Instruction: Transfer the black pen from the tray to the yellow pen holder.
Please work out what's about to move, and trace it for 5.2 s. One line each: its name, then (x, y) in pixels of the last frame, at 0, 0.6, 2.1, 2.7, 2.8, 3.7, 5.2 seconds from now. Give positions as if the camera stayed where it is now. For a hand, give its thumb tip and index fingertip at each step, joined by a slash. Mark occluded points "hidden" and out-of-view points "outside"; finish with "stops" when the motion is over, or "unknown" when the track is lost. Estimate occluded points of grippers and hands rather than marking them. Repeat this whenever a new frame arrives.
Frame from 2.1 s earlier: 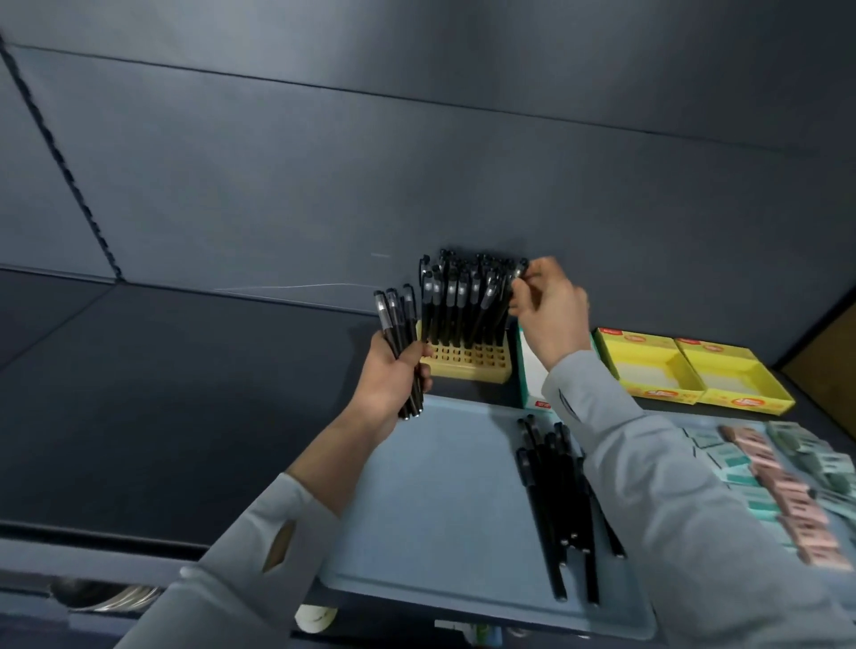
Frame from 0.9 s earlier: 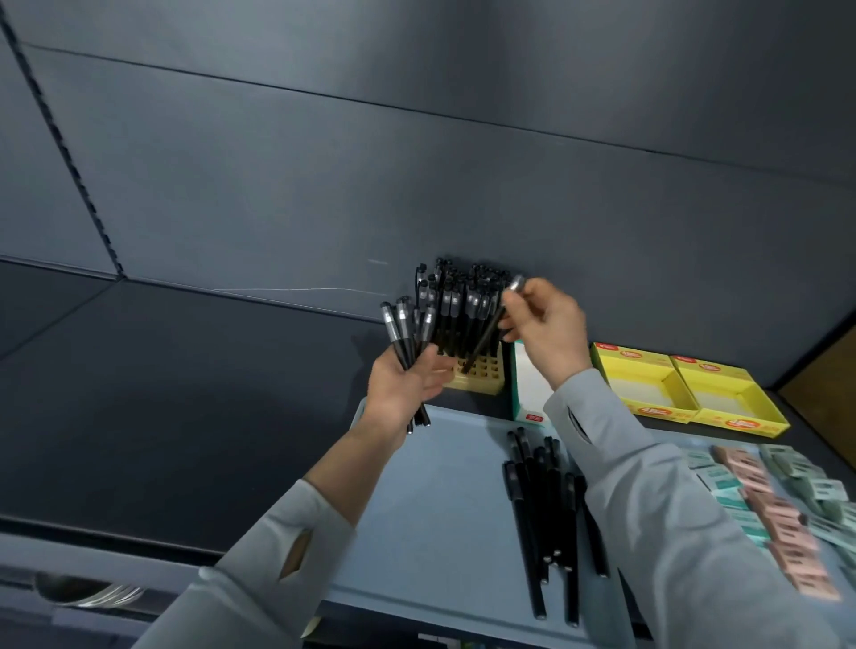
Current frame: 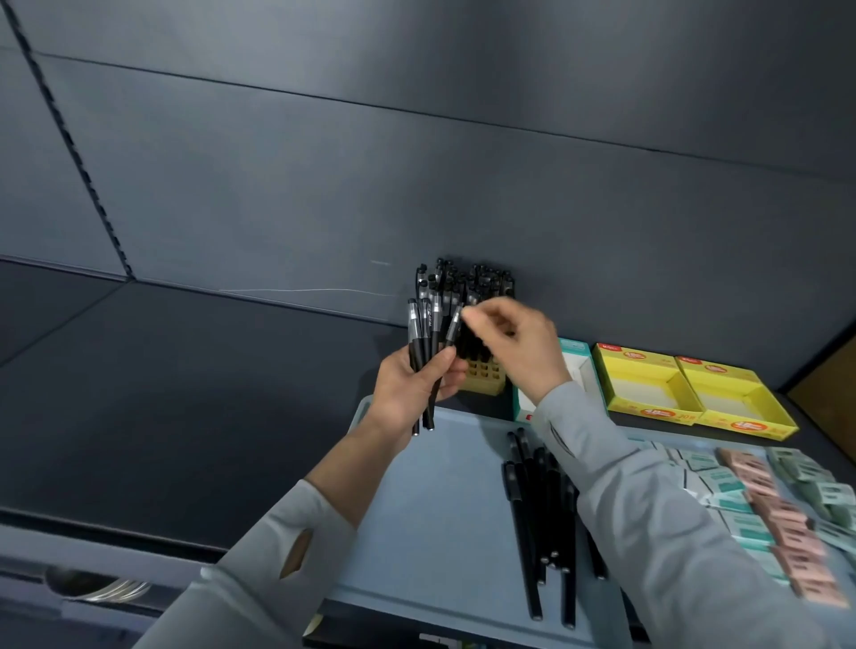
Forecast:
bunch of black pens: (425, 348) (399, 346) (345, 346) (385, 345) (394, 344) (379, 343) (411, 344)
black pen: (449, 345) (520, 320) hidden hidden hidden hidden hidden
black pen: hidden hidden hidden (405, 337) (417, 340) (437, 322) hidden
left hand: (451, 351)/(453, 351) (411, 344)/(413, 349) (358, 339)/(366, 347) (399, 343)/(408, 341) (410, 344)/(418, 340) (390, 342)/(400, 337) (423, 339)/(436, 333)
right hand: (467, 312)/(470, 323) (536, 295)/(541, 299) (443, 291)/(445, 295) (418, 294)/(426, 319) (415, 303)/(429, 321) (436, 299)/(448, 308) (446, 291)/(450, 284)

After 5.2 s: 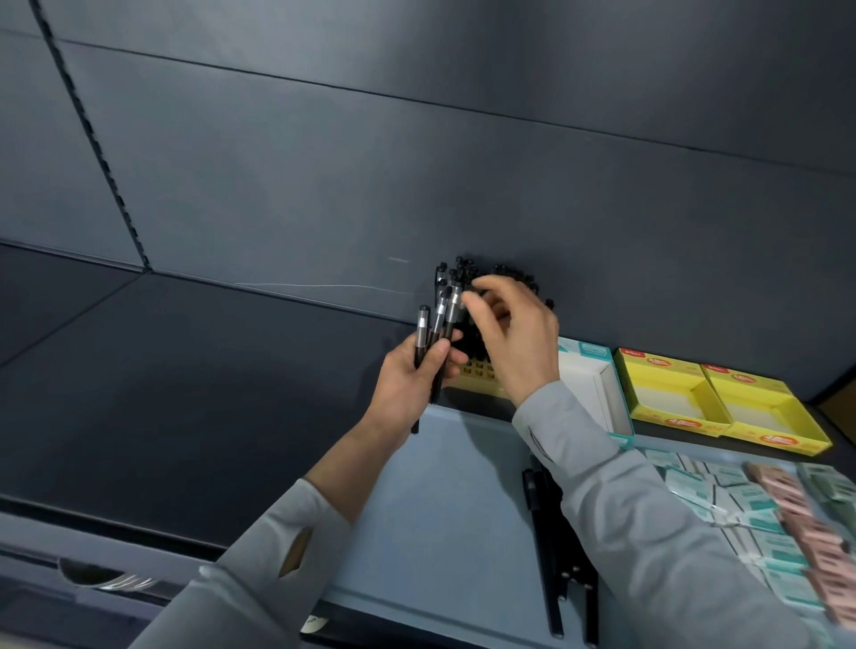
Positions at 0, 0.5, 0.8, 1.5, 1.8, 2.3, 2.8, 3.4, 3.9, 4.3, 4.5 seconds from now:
bunch of black pens: (431, 345) (408, 336) (389, 338) (439, 333) (454, 344) (416, 344) (438, 339) hidden hidden hidden hidden
bunch of black pens: (558, 546) (558, 546) (558, 546) (558, 546) (558, 546) (558, 546) (558, 546) (558, 546) (558, 546) (558, 546) (610, 549)
black pen: (448, 332) (498, 329) (496, 320) hidden hidden hidden hidden hidden hidden hidden hidden
black pen: hidden hidden hidden hidden (472, 338) (508, 325) hidden hidden hidden hidden hidden
black pen: hidden hidden hidden hidden hidden hidden hidden (534, 327) (513, 335) hidden hidden
left hand: (443, 341)/(456, 335) (421, 331)/(430, 322) (398, 341)/(401, 335) (442, 345)/(451, 337) (460, 353)/(473, 348) (412, 343)/(436, 341) (435, 347)/(454, 338) (460, 390)/(466, 365) (460, 392)/(468, 365) (560, 473)/(523, 405) (614, 542)/(553, 438)
right hand: (469, 292)/(473, 285) (515, 291)/(509, 287) (513, 294)/(509, 285) (494, 301)/(504, 306) (477, 309)/(485, 322) (513, 295)/(520, 302) (489, 303)/(500, 308) (550, 299)/(546, 299) (514, 310)/(509, 308) (606, 443)/(596, 446) (605, 493)/(604, 485)

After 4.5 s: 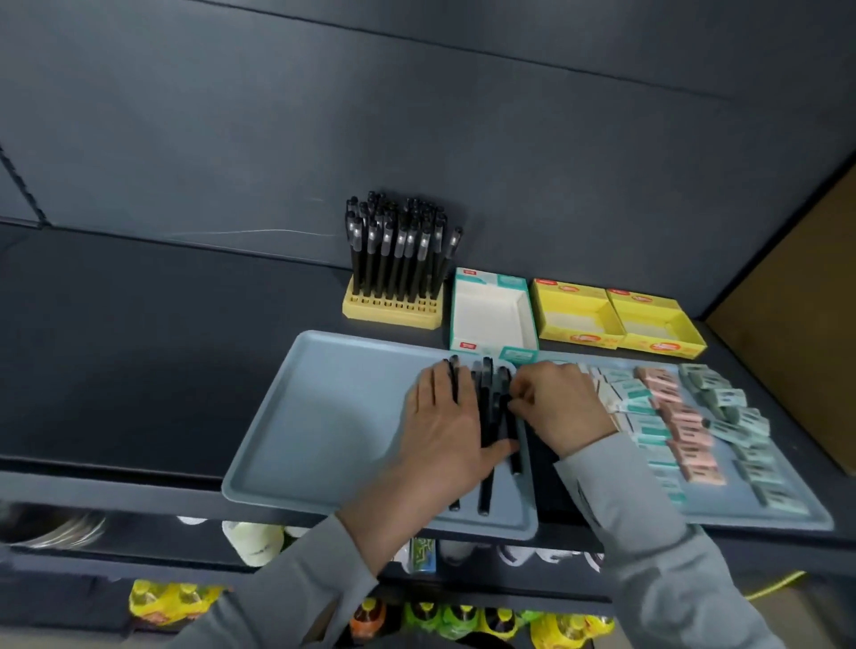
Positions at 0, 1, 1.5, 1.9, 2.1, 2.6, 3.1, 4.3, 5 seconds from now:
bunch of black pens: (490, 426) (398, 251) (345, 294) (332, 297) (346, 297) (357, 299) (352, 296) (281, 295) (328, 278)
black pen: hidden (455, 315) (452, 253) (439, 262) (443, 258) hidden hidden hidden hidden
black pen: hidden hidden hidden hidden hidden (439, 275) (449, 261) hidden hidden
left hand: (512, 434)/(461, 353) (392, 295)/(376, 235) (363, 314)/(362, 310) (354, 297)/(359, 292) (367, 298)/(371, 294) (379, 294)/(385, 297) (373, 299)/(378, 294) (305, 273)/(303, 300) (341, 297)/(335, 283)
right hand: (510, 398)/(510, 392) (449, 308)/(452, 310) (453, 252)/(454, 268) (431, 266)/(436, 282) (424, 257)/(438, 285) (461, 245)/(464, 246) (463, 244)/(467, 235) (376, 235)/(378, 240) (324, 231)/(360, 270)

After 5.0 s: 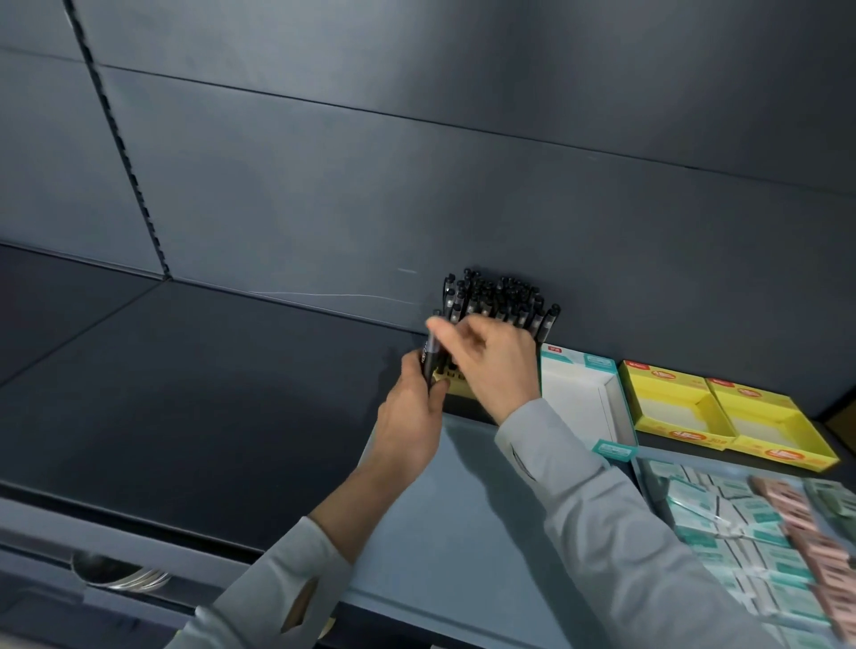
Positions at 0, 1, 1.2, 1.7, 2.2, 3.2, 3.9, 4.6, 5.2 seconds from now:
bunch of black pens: (431, 361) (391, 381) (401, 384) (430, 389) (397, 384) (414, 373) (401, 367) (456, 368) (425, 353)
black pen: hidden hidden hidden (448, 392) (490, 337) hidden hidden hidden hidden
black pen: hidden hidden hidden hidden hidden (484, 362) (493, 346) hidden hidden
black pen: hidden hidden hidden hidden hidden hidden hidden (471, 355) (510, 351)
left hand: (437, 377)/(431, 362) (398, 361)/(408, 360) (408, 365)/(418, 362) (443, 373)/(453, 371) (404, 368)/(409, 364) (432, 358)/(445, 354) (412, 357)/(418, 354) (461, 373)/(472, 387) (423, 358)/(445, 354)
right hand: (434, 318)/(458, 352) (478, 319)/(481, 314) (466, 320)/(471, 328) (453, 343)/(457, 350) (506, 311)/(504, 306) (509, 321)/(510, 329) (496, 328)/(500, 327) (467, 352)/(468, 357) (523, 327)/(523, 329)

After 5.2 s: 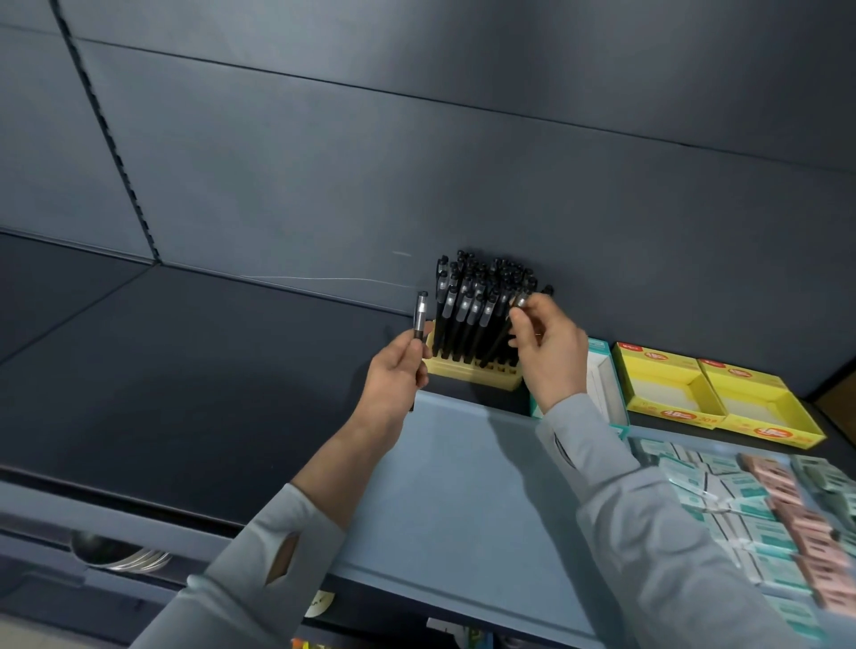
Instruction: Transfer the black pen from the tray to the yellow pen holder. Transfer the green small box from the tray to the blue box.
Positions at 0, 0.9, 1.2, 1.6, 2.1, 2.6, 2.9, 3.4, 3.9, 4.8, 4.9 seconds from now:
bunch of small green boxes: hidden hidden hidden hidden (690, 477) (690, 477) (690, 477) (691, 471) (687, 471) (686, 450) (682, 446)
left hand: (417, 339)/(439, 335) (461, 326)/(473, 298) (459, 321)/(472, 282) (455, 325)/(468, 282) (527, 372)/(543, 328) (698, 490)/(691, 456) (727, 542)/(681, 461) (699, 506)/(680, 465) (706, 491)/(666, 441) (729, 410)/(712, 418) (725, 411)/(717, 420)
right hand: (517, 308)/(517, 310) (544, 291)/(538, 294) (542, 298)/(535, 300) (516, 308)/(513, 311) (670, 377)/(656, 356) (745, 504)/(715, 465) (755, 561)/(711, 467) (739, 530)/(724, 481) (725, 511)/(708, 450) (710, 432)/(721, 451) (710, 422)/(724, 447)

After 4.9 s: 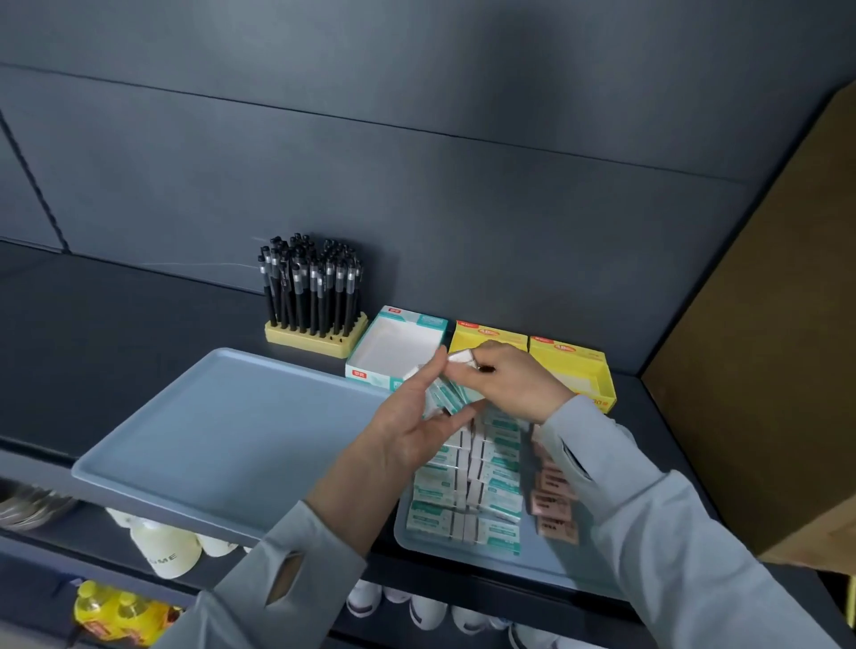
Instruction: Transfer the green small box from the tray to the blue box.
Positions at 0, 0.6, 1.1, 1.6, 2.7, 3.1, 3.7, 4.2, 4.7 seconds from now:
bunch of small green boxes: (445, 393) (331, 340) (310, 347) (319, 348) (319, 347) (329, 348) (310, 349) (330, 342) (335, 345)
small green box: (461, 364) (425, 320) (385, 339) (380, 318) (363, 316) stops
small green box: hidden hidden hidden hidden hidden (340, 335) (374, 349) (370, 347) (367, 346)
left hand: (455, 353)/(465, 366) (338, 327)/(342, 330) (315, 330)/(319, 330) (326, 335)/(326, 329) (330, 345)/(328, 333) (347, 346)/(348, 333) (331, 336)/(326, 336) (336, 337)/(343, 333) (347, 342)/(352, 332)
right hand: (444, 364)/(453, 385) (418, 314)/(413, 303) (401, 345)/(390, 340) (382, 314)/(374, 321) (383, 342)/(390, 333) (331, 331)/(332, 326) (383, 361)/(379, 345) (373, 348)/(376, 341) (342, 321)/(341, 323)

